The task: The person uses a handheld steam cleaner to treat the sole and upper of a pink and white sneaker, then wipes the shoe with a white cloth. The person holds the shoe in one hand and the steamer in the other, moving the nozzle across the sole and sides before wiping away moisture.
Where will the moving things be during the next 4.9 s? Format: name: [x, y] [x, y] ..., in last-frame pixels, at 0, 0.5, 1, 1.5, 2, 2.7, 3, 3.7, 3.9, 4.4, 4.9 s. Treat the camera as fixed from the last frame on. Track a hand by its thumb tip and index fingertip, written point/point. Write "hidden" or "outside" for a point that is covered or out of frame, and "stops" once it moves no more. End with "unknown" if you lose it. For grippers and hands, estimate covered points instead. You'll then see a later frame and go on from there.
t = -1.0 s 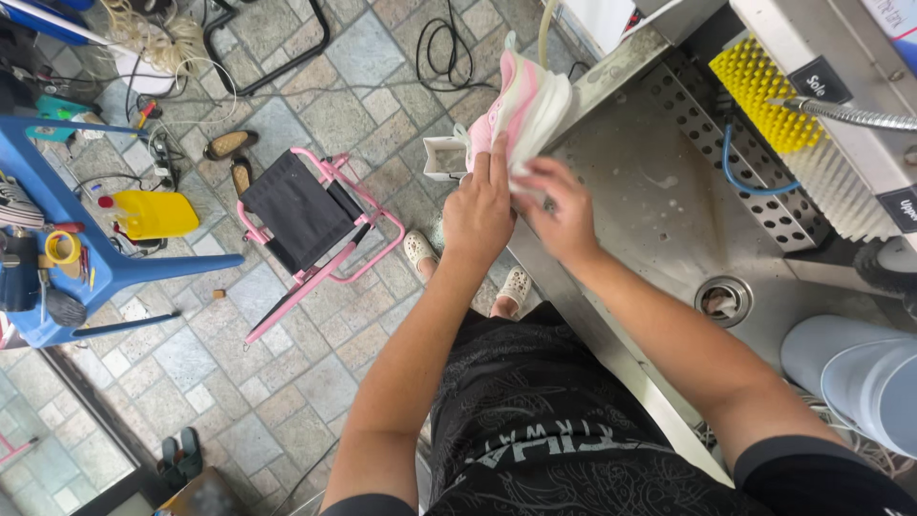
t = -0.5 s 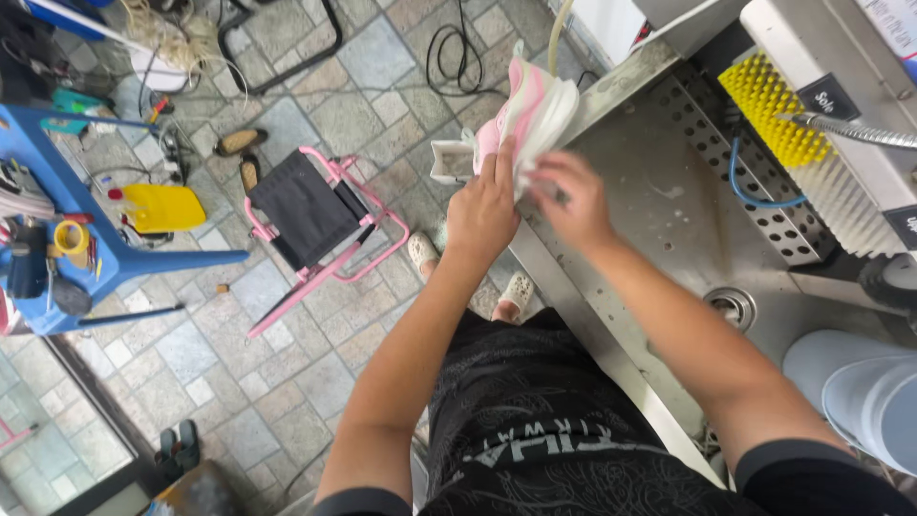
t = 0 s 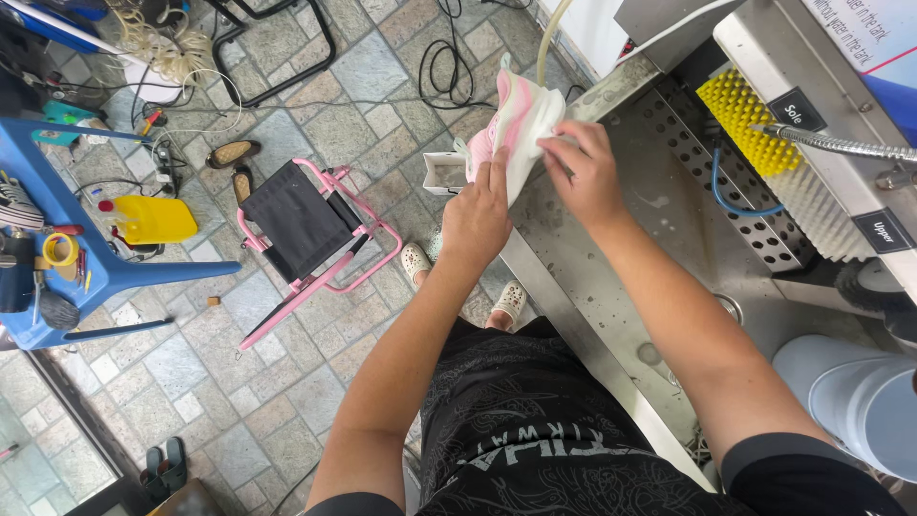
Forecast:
pink and white sneaker: [516, 129] [510, 140] [512, 149] [518, 147] [520, 147] [519, 151] [518, 151] [537, 150] [539, 150] [538, 150] [538, 157]
small white cloth: [546, 143] [544, 140] [529, 190] [523, 223] [537, 213] [549, 198] [536, 217] [514, 243] [546, 220] [525, 222] [539, 207]
left hand: [502, 220]/[497, 151] [504, 225]/[482, 160] [513, 233]/[498, 189] [516, 244]/[511, 193] [512, 243]/[512, 191] [520, 242]/[511, 194] [511, 245]/[506, 201] [510, 247]/[511, 202] [511, 251]/[510, 200] [509, 248]/[507, 203] [508, 238]/[504, 189]
right hand: [545, 161]/[541, 146] [544, 157]/[543, 140] [524, 204]/[521, 188] [527, 228]/[525, 213] [521, 240]/[515, 225] [541, 210]/[540, 195] [532, 224]/[528, 210] [510, 260]/[502, 246] [525, 239]/[520, 221] [516, 240]/[512, 223] [526, 222]/[529, 203]

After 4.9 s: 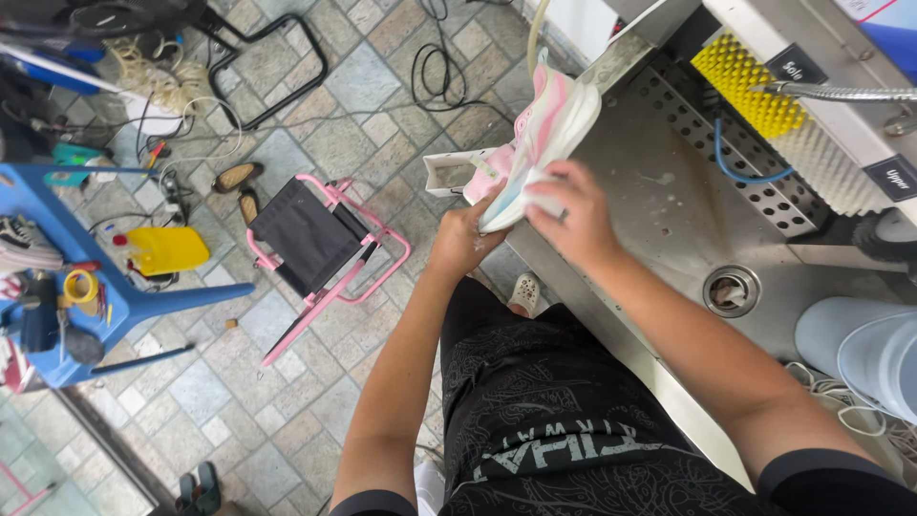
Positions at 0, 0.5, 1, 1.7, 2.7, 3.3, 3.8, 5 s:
pink and white sneaker: [536, 145] [533, 149] [541, 136] [536, 145] [575, 114] [577, 113] [574, 119] [574, 82]
small white cloth: [542, 193] [558, 164] [556, 156] [589, 125] [646, 141] [654, 102] [638, 128] [612, 134]
left hand: [511, 228]/[504, 179] [489, 228]/[495, 187] [534, 188]/[535, 101] [526, 198]/[528, 115] [585, 156]/[590, 85] [590, 161]/[574, 95] [592, 145]/[581, 85] [581, 155]/[545, 74]
right hand: [529, 210]/[531, 190] [544, 176]/[548, 158] [539, 186]/[542, 165] [586, 132]/[591, 123] [625, 152]/[632, 134] [640, 126]/[648, 111] [622, 149]/[626, 123] [596, 141]/[611, 120]

